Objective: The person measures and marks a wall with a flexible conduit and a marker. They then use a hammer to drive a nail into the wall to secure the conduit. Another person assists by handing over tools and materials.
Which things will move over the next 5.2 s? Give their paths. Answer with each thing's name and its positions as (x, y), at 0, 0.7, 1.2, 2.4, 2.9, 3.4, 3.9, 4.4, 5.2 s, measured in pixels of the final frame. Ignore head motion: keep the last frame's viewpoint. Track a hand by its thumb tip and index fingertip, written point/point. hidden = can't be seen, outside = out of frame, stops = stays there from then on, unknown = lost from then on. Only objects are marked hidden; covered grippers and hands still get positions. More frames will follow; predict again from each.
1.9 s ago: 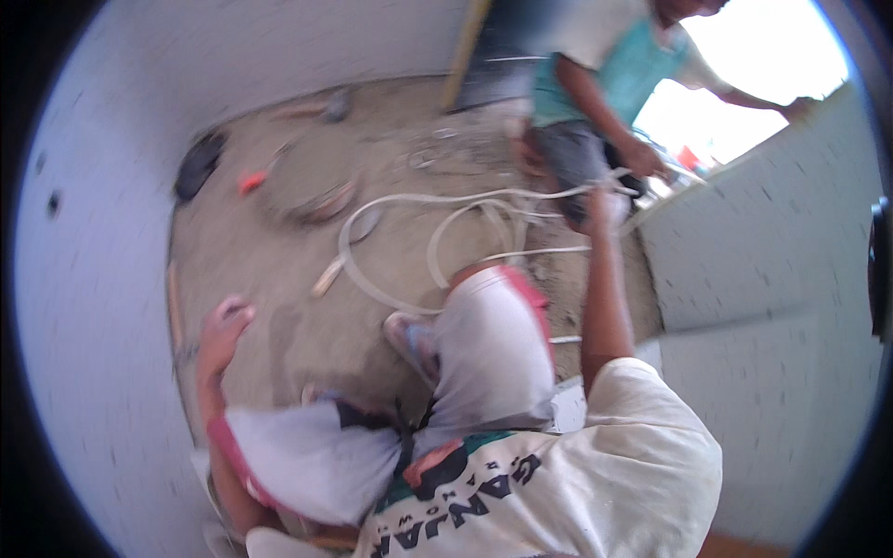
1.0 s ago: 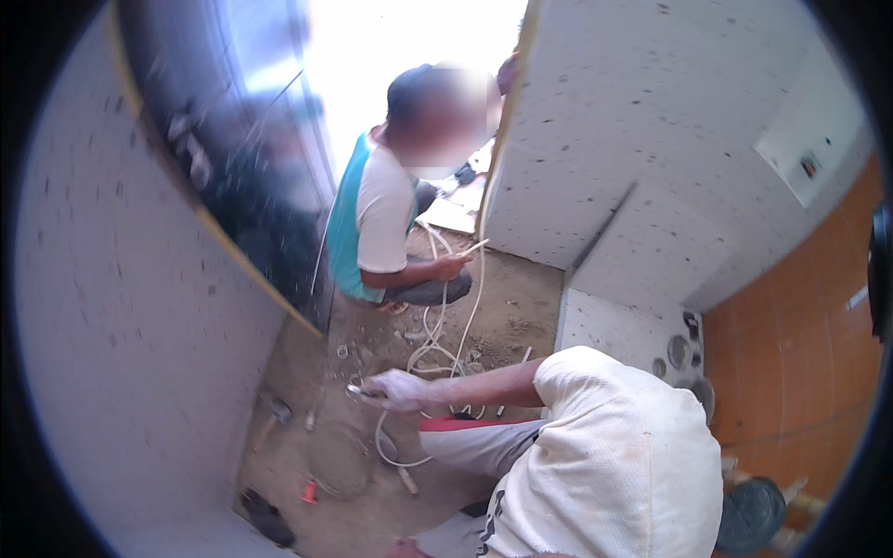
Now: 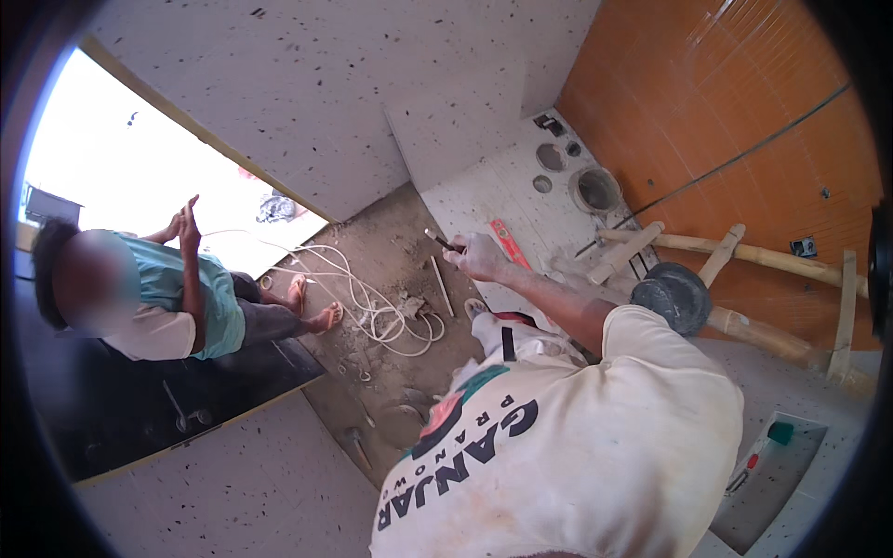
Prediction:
black marker with white tip: (441, 241) (522, 149) (504, 43) outside hidden hidden hidden hidden hidden
white string with small spool: hidden hidden hidden hidden outside (377, 144) (359, 329) (372, 412) (450, 417)
left hand: (397, 413)/(394, 411) (403, 368)/(402, 363) (258, 296)/(260, 285) (369, 257)/(370, 262) (369, 186)/(366, 198) (383, 140)/(364, 127) (347, 334)/(342, 325) (372, 419)/(372, 408) (466, 422)/(467, 418)
right hand: (447, 255)/(449, 253) (519, 160)/(526, 164) (508, 49)/(513, 47) outside outside (373, 142)/(384, 155) (353, 264)/(358, 261) (337, 273)/(342, 272) (301, 281)/(302, 282)

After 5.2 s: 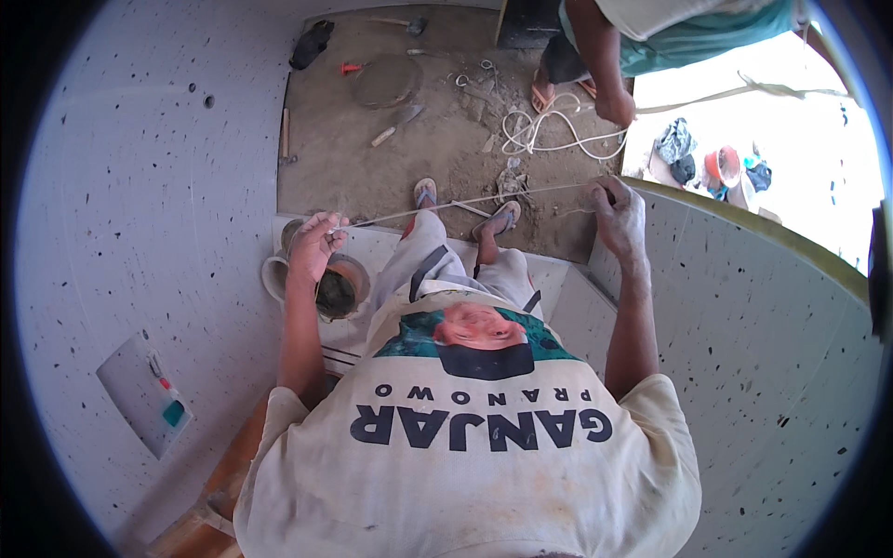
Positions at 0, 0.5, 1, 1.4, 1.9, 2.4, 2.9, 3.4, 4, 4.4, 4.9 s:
white string with small spool: (336, 230) (256, 220) (237, 205) (255, 216) (251, 219) (255, 193) (256, 194) (238, 189) (292, 131) (310, 138) (322, 144)
left hand: (329, 216)/(332, 216) (263, 208)/(271, 209) (254, 194)/(261, 196) (273, 214)/(277, 217) (286, 221)/(292, 225) (349, 247)/(356, 252) (313, 158)/(320, 152) (261, 154)/(269, 157) (183, 159)/(189, 160) (144, 135)/(151, 135) (163, 105)/(169, 107)
right hand: (596, 190)/(595, 184) (539, 139)/(540, 134) (635, 108)/(631, 108) (609, 30)/(609, 34) outside (309, 145)/(320, 142) (315, 138)/(325, 137) (464, 156)/(464, 159) (455, 243)/(453, 245) (444, 252)/(440, 254) (436, 257)/(432, 258)

